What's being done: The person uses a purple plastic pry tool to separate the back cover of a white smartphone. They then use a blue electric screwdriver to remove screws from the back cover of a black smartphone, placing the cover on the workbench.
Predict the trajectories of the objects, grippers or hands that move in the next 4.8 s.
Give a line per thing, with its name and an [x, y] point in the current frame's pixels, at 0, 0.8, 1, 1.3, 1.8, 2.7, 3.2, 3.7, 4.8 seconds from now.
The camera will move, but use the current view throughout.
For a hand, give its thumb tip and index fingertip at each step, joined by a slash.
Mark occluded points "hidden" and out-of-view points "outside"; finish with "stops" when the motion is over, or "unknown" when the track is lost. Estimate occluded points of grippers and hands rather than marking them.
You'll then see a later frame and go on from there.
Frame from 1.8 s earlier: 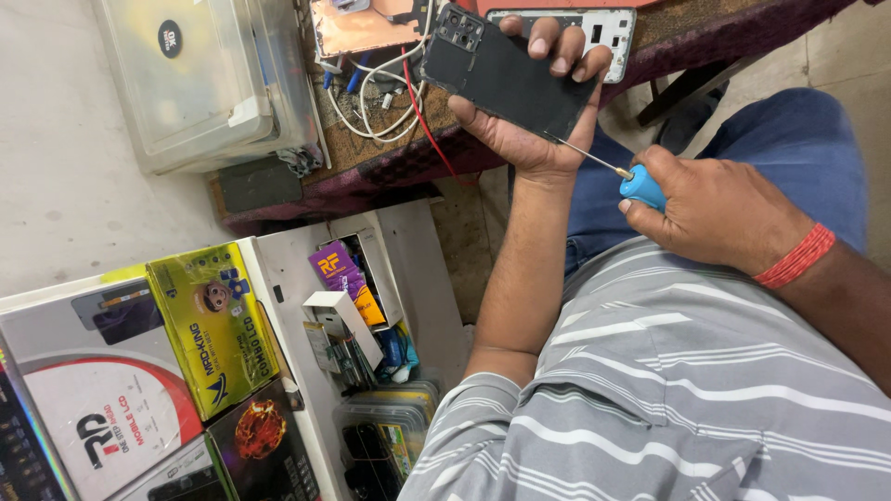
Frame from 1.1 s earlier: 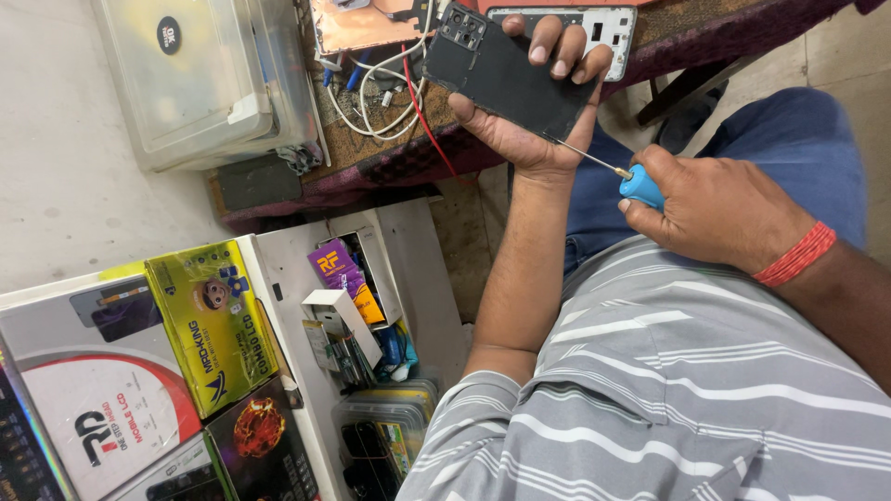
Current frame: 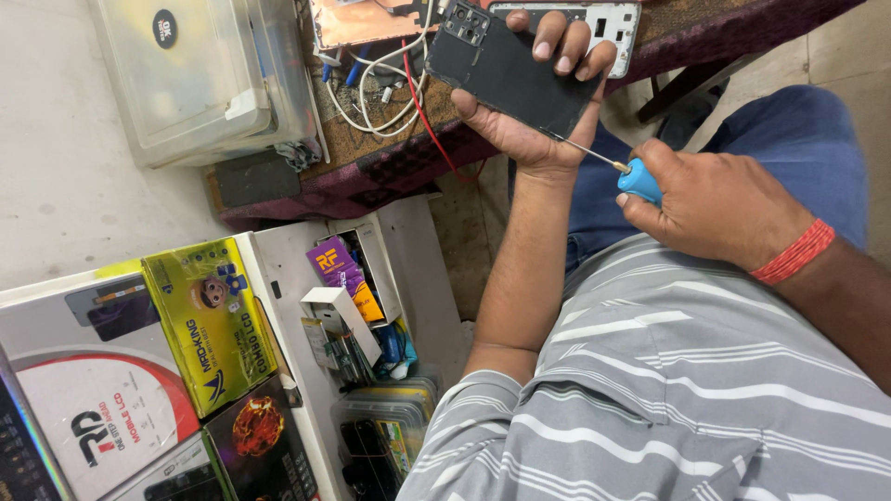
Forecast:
black phone back cover: [515, 70] [521, 68] [522, 71] [513, 71] [526, 66] [536, 73] [529, 74] [525, 78] [492, 110]
blue electric screwdriver: [642, 182] [638, 184] [656, 206] [657, 212] [662, 204] [648, 210] [646, 211] [646, 213] [651, 216]
left hand: [455, 104]/[516, 42] [465, 103]/[531, 41] [460, 93]/[537, 52] [452, 95]/[526, 53] [466, 92]/[539, 42] [472, 87]/[544, 50] [471, 94]/[539, 56] [468, 97]/[536, 58] [403, 164]/[470, 102]
right hand: [626, 204]/[644, 163] [616, 201]/[616, 187] [620, 192]/[612, 202] [624, 191]/[612, 207] [630, 187]/[614, 199] [624, 186]/[599, 201] [620, 189]/[600, 204] [622, 192]/[600, 207] [642, 184]/[595, 185]

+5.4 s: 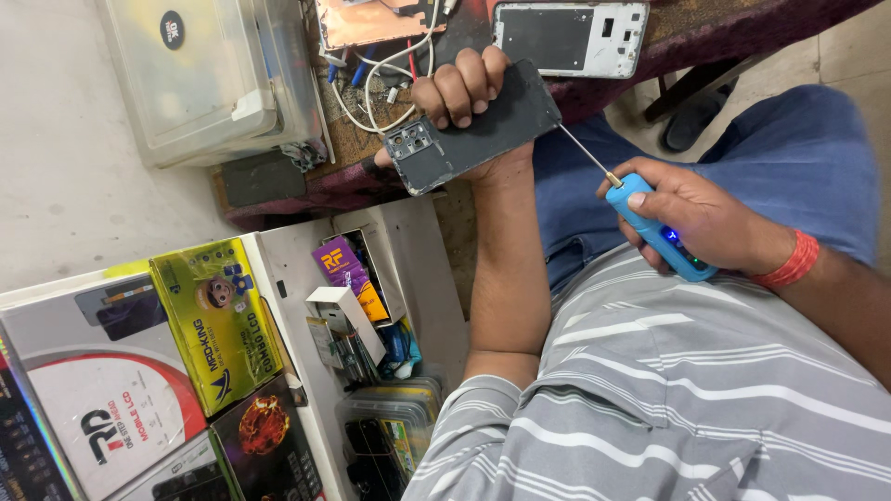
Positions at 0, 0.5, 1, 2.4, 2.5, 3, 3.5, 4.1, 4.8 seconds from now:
black phone back cover: [473, 128] [472, 131] [478, 128] [479, 127] [479, 126] [482, 126] [479, 127] [481, 125] [526, 116]
blue electric screwdriver: [654, 223] [655, 226] [655, 228] [653, 226] [652, 227] [648, 229] [652, 227] [650, 228] [676, 145]
left hand: [376, 168]/[447, 131] [375, 166]/[446, 126] [378, 163]/[450, 127] [377, 166]/[448, 124] [376, 165]/[451, 126] [377, 165]/[450, 126] [381, 167]/[454, 128] [377, 161]/[451, 123] [425, 143]/[498, 108]
right hand: [630, 205]/[601, 201] [630, 207]/[601, 205] [628, 208]/[603, 208] [628, 206]/[601, 208] [627, 208]/[599, 209] [618, 209]/[594, 213] [623, 206]/[597, 209] [619, 206]/[595, 210] [651, 120]/[653, 101]

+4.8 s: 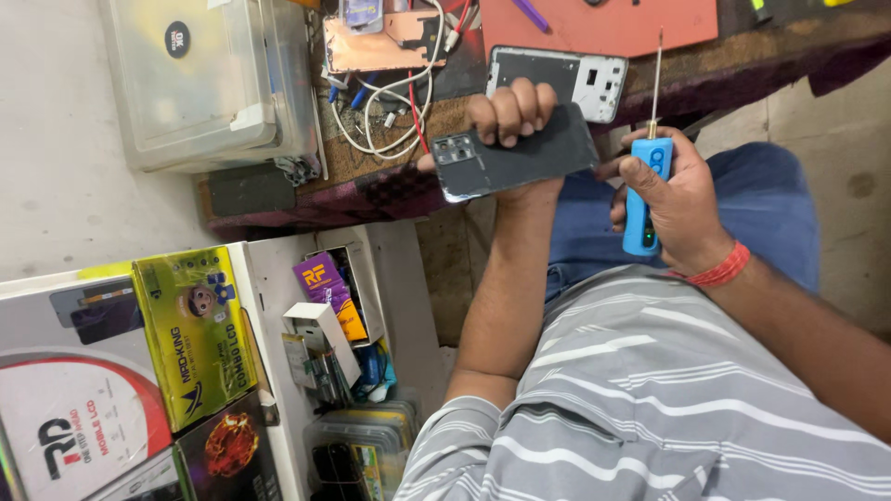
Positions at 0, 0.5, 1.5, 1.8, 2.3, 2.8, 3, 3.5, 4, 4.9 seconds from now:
black phone back cover: [514, 153] [675, 117] [571, 89] [575, 93] [568, 50] [586, 51] [614, 19] [602, 42] [608, 46] [609, 51]
blue electric screwdriver: [646, 189] [758, 161] [671, 67] [672, 86] [737, 128] [728, 159] [708, 159] [695, 140] [707, 137] [688, 140]
white smartphone frame: [558, 82] [552, 80] outside [429, 30] stops
left hand: [419, 170]/[489, 143] [573, 149]/[582, 50] outside [556, 151]/[555, 88] [528, 86]/[546, 47] [546, 99]/[555, 63] [583, 63]/[591, 25] [588, 104]/[574, 48] [568, 120]/[550, 67] [570, 113]/[543, 70]
right hand: [625, 166]/[627, 149] [731, 140]/[758, 103] [629, 70]/[650, 24] [630, 85]/[652, 43] [701, 118]/[715, 81] [694, 152]/[704, 119] [673, 149]/[685, 118] [679, 139]/[695, 114] [684, 143]/[706, 126] [670, 143]/[694, 128]

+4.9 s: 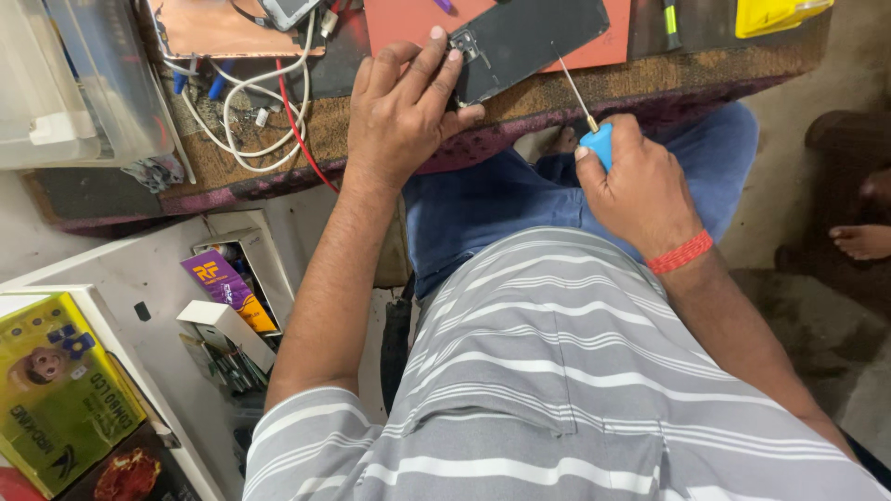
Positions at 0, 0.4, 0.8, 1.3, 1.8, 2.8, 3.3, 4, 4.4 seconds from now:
blue electric screwdriver: [600, 146] [599, 149] [601, 154] [587, 159] [581, 163] [567, 169] [561, 171] [583, 165] [579, 167]
right hand: [583, 149]/[608, 132] [582, 157]/[604, 135] [583, 161]/[605, 140] [574, 163]/[596, 137] [566, 171]/[588, 147] [554, 178]/[576, 155] [550, 181]/[571, 157] [564, 174]/[589, 152] [567, 171]/[592, 152]

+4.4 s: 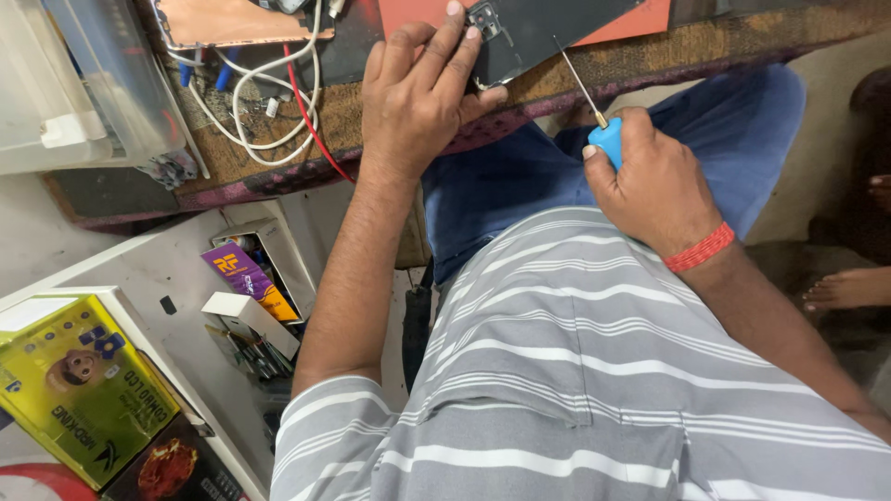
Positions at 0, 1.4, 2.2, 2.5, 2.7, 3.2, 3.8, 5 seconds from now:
blue electric screwdriver: [607, 142] [587, 155] [583, 155] [583, 155] [588, 168] [584, 181] [579, 186] [600, 188]
left hand: [499, 86]/[469, 26] [503, 95]/[451, 59] [506, 99]/[454, 42] [505, 97]/[452, 53] [499, 100]/[451, 60] [496, 99]/[449, 38] [506, 94]/[454, 20] [504, 102]/[455, 51]
right hand: [594, 148]/[621, 126] [572, 164]/[586, 141] [568, 163]/[582, 137] [570, 162]/[579, 144] [571, 160]/[568, 151] [572, 149]/[547, 156] [572, 151]/[543, 163] [591, 156]/[565, 167]

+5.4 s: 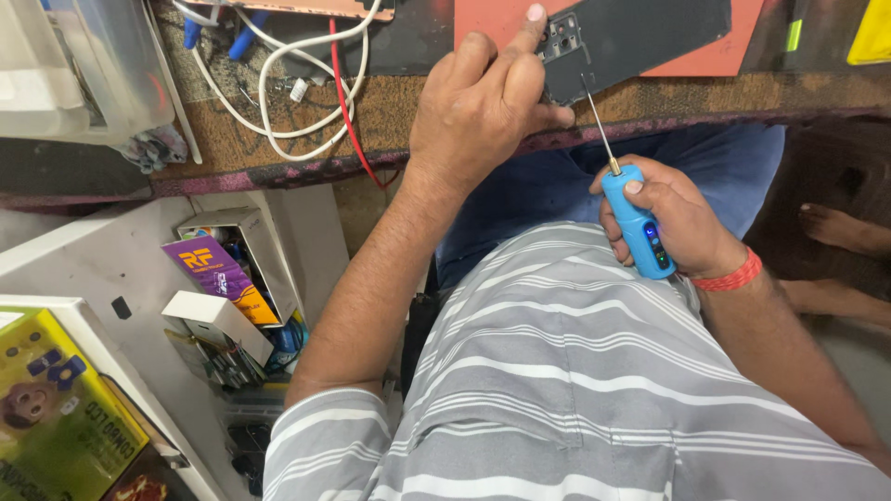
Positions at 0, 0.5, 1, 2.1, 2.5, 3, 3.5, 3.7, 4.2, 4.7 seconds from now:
black phone back cover: [632, 39] [633, 29] [623, 34] [601, 52] [625, 33] [620, 37] stops
blue electric screwdriver: [635, 217] [629, 213] [621, 198] [611, 188] [607, 186] [612, 187] [605, 188] stops
left hand: [566, 114]/[515, 85] [558, 112]/[512, 80] [543, 109]/[529, 8] [551, 101]/[518, 44] [545, 105]/[519, 40] [547, 108]/[516, 49] [546, 106]/[516, 53] [548, 106]/[514, 63] [547, 107]/[519, 51] [546, 107]/[518, 45]
right hand: [630, 185]/[599, 192] [624, 179]/[606, 178] [611, 172]/[595, 172] [601, 153]/[585, 160] [599, 153]/[583, 160] [598, 155]/[583, 158] [597, 155]/[585, 161] [596, 156]/[582, 161] stops

